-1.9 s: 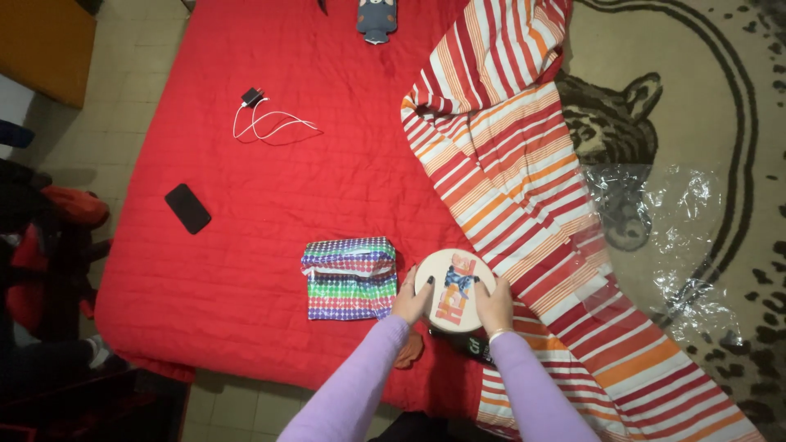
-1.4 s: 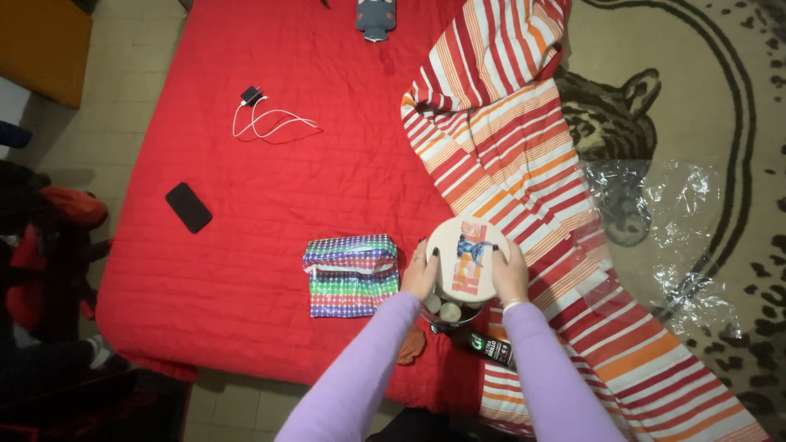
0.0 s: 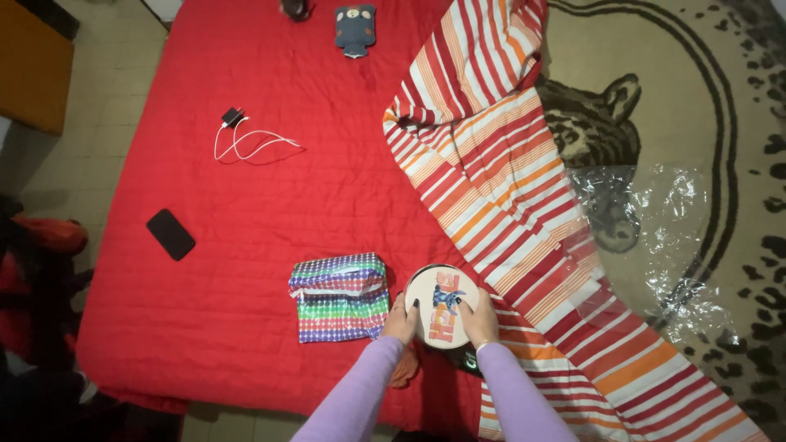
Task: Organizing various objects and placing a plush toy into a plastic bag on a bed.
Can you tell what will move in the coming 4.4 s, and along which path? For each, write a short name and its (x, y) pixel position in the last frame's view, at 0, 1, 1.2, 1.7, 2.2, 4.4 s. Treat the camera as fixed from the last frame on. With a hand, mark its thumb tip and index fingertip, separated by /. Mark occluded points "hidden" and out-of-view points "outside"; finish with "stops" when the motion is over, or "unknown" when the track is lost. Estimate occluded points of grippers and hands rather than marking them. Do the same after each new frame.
round cream Stitch tin lid: (443, 307) (424, 308) stops
left hand: (416, 302)/(403, 290) (406, 301)/(395, 282) (412, 301)/(413, 291) outside outside outside
right hand: (461, 300)/(477, 287) (505, 324)/(516, 318) (569, 383)/(576, 378) outside outside outside

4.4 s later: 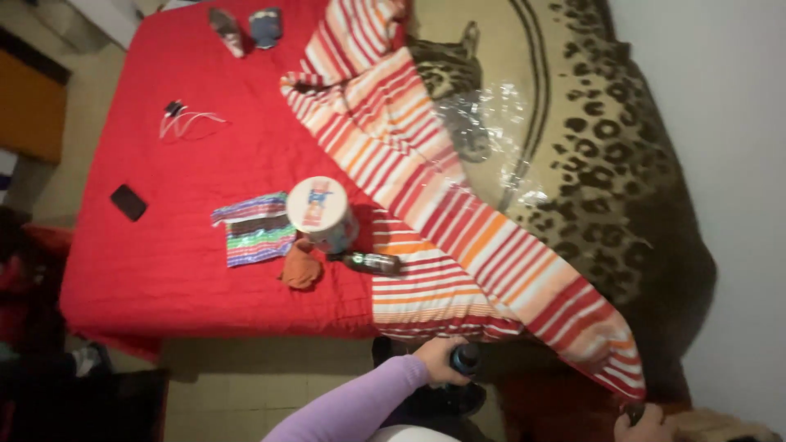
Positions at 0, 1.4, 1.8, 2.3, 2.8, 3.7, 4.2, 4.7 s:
blue spray can with black cap: (463, 360) (263, 292) (250, 271) (224, 268) (222, 261) (231, 225) stops
red spray can with green cap: (632, 413) (267, 237) (258, 180) (253, 175) (256, 186) stops
left hand: (466, 383)/(470, 351) (239, 276)/(238, 281) (216, 254)/(221, 260) (193, 244)/(196, 249) (201, 230)/(200, 234) (205, 213)/(205, 220) (293, 257)/(292, 264) (401, 338)/(403, 343)
right hand: (624, 415)/(641, 413) (285, 227)/(288, 239) (268, 180)/(277, 183) (261, 175)/(271, 175) (255, 185)/(263, 174) (275, 234)/(278, 225) (323, 272)/(325, 273) (454, 392)/(458, 400)

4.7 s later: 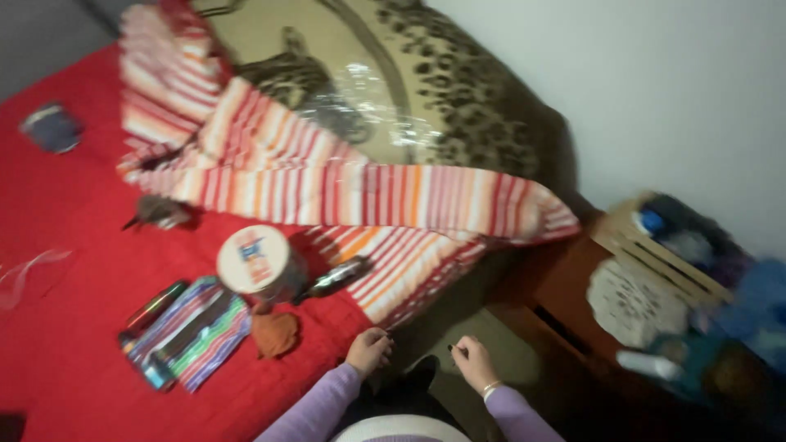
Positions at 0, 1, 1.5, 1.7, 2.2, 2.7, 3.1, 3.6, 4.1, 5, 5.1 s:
wooden crate: (669, 252) (669, 252) (669, 252) (669, 252) (663, 243) (659, 245) (649, 237) (598, 254) (488, 297) outside outside
slim black and silver spray can: hidden hidden hidden (692, 221) (692, 221) (682, 218) (670, 210) (607, 229) (479, 287) outside outside
white bottle with blue cap: (650, 222) (650, 222) (650, 222) (650, 222) (650, 222) (630, 216) (612, 215) (550, 267) (443, 347) outside outside
dark gray box: hidden (653, 214) (653, 214) (653, 214) (653, 214) (638, 211) (620, 205) (555, 237) (440, 305) outside outside
dark spray can with white label: hidden hidden hidden hidden hidden (688, 234) (673, 224) (614, 233) (491, 274) (313, 424) (304, 429)
dark spray can with wide black cap: hidden hidden hidden hidden (709, 244) (713, 243) (707, 230) (654, 228) (521, 263) (316, 414) (303, 421)
translucent blue plastic cup: (690, 248) (690, 248) (690, 248) (690, 248) (690, 248) (673, 243) (662, 238) (611, 262) (499, 313) outside outside
small dark blue bottle: hidden hidden hidden hidden hidden (738, 235) (744, 224) (691, 242) (542, 295) outside outside
left hand: (387, 340)/(391, 342) (520, 253)/(519, 258) (635, 239)/(627, 257) (659, 235)/(641, 248) (649, 233)/(635, 241) (635, 237)/(632, 241) (614, 237)/(615, 238) (569, 276)/(569, 276) (471, 344)/(469, 343) outside outside
right hand: (453, 347)/(459, 351) (627, 291)/(619, 289) (738, 275)/(717, 281) (725, 274)/(706, 282) (699, 267)/(689, 271) (685, 269)/(678, 270) (683, 260)/(683, 265) (641, 273)/(638, 276) (527, 308)/(527, 303) (363, 434)/(363, 433) (353, 435)/(352, 434)

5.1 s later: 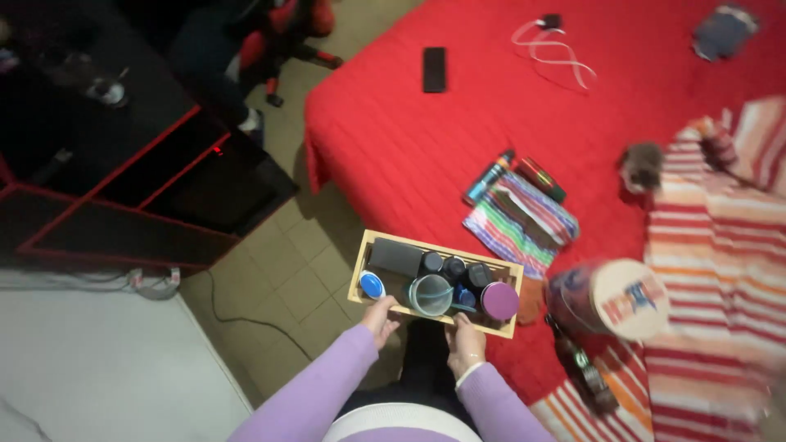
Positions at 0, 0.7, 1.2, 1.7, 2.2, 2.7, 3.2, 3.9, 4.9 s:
wooden crate: (436, 284) (421, 201) (400, 185) (403, 183) (414, 153) stops
slim black and silver spray can: (432, 263) (422, 175) (399, 152) (401, 131) (403, 124) (405, 117) (470, 102) (483, 97) (491, 66)
white bottle with blue cap: (371, 286) (369, 188) (351, 170) (357, 160) (357, 136) (358, 142) (359, 148) (380, 77) (519, 83)
dark gray box: (395, 257) (396, 168) (376, 150) (383, 137) (383, 137) (383, 137) (383, 137) (383, 137) (398, 127)
dark spray can with white label: (454, 268) (439, 185) (414, 163) (427, 135) stops
dark spray can with wide black cap: (479, 275) (457, 198) (430, 181) hidden hidden hidden (445, 134) stops
translucent blue plastic cup: (431, 296) (419, 206) (391, 181) (402, 156) stops
small dark blue bottle: (464, 296) (442, 214) (413, 192) hidden hidden hidden (430, 144) stops
left hand: (395, 298)/(395, 300) (382, 199)/(384, 200) (365, 175)/(368, 177) (345, 171)/(342, 166) (346, 135)/(359, 125) (359, 141)/(367, 141) (358, 147)/(360, 150) (369, 85)/(380, 69) (405, 88)/(409, 76)
right hand: (457, 315)/(455, 312) (426, 218)/(424, 221) (404, 200)/(397, 208) (404, 148)/(417, 145) (396, 130)/(410, 123) (399, 131)/(411, 126) (471, 112)/(486, 117) (490, 105)/(499, 106) (519, 100)/(523, 90)

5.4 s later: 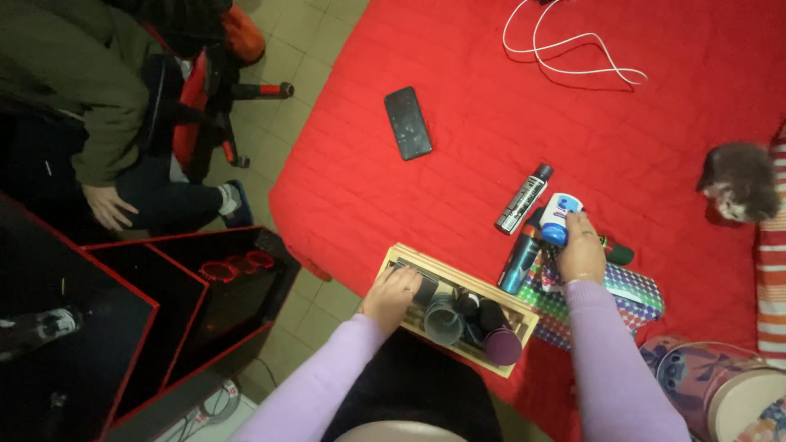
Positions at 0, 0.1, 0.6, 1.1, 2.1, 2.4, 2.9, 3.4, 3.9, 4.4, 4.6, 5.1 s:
dark gray box: (418, 286) (420, 287) (424, 299) (416, 299) (490, 205) (488, 203) (490, 210) (497, 210) stops
dark spray can with white label: (465, 303) (465, 303) (465, 303) (465, 303) (465, 303) (465, 303) (465, 303) (473, 312) (465, 308) (526, 311) (618, 275) (586, 242)
translucent blue plastic cup: (443, 323) (443, 323) (443, 323) (443, 323) (443, 323) (443, 323) (443, 323) (449, 329) (440, 324) (433, 320) (427, 320) (425, 325)
left hand: (407, 296)/(419, 274) (410, 294)/(420, 273) (422, 305)/(430, 287) (407, 319)/(418, 306) (476, 217)/(481, 198) (476, 201)/(480, 183) (457, 236)/(457, 192) (457, 346)/(450, 309) (440, 353)/(442, 312) (429, 352)/(431, 308) (427, 348)/(426, 307) (426, 355)/(428, 312)
right hand: (571, 240)/(570, 213) (571, 254)/(572, 225) (523, 346)/(533, 325) (503, 352)/(514, 333) (502, 360)/(508, 343) (490, 364)/(493, 347) (479, 342)/(482, 325) (471, 330)/(476, 309) (467, 317)/(464, 307) (553, 329)/(561, 308) (632, 298)/(653, 287) (578, 260)/(595, 239)

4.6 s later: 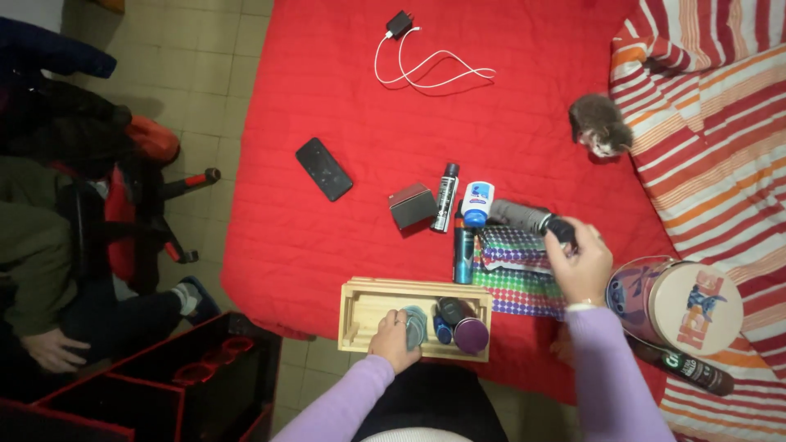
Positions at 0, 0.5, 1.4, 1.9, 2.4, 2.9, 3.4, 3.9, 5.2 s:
dark spray can with white label: (531, 221) (509, 204) (516, 197) stops
dark spray can with wide black cap: (452, 311) (452, 311) (452, 313) (460, 314) (500, 200) (485, 180) stops
translucent blue plastic cup: (413, 327) (410, 329) (416, 329) (420, 328) (417, 328) (416, 324) (411, 322) (377, 302) (434, 243)
small dark blue bottle: (442, 329) (442, 329) (442, 329) (442, 329) (442, 329) (442, 329) (442, 329) (450, 312) (516, 311)
left hand: (417, 351)/(404, 314) (418, 357)/(406, 318) (425, 350)/(421, 315) (426, 351)/(419, 313) (419, 349)/(421, 316) (413, 356)/(417, 314) (408, 348)/(413, 309) (379, 327)/(365, 282) (442, 263)/(419, 227)
right hand: (550, 235)/(562, 220) (512, 222)/(519, 199) (448, 321)/(468, 301) (457, 325)/(480, 311) (498, 214)/(519, 197) (491, 203)/(494, 178) (492, 231)/(492, 212) (450, 328)/(454, 311) (512, 325)/(525, 303)

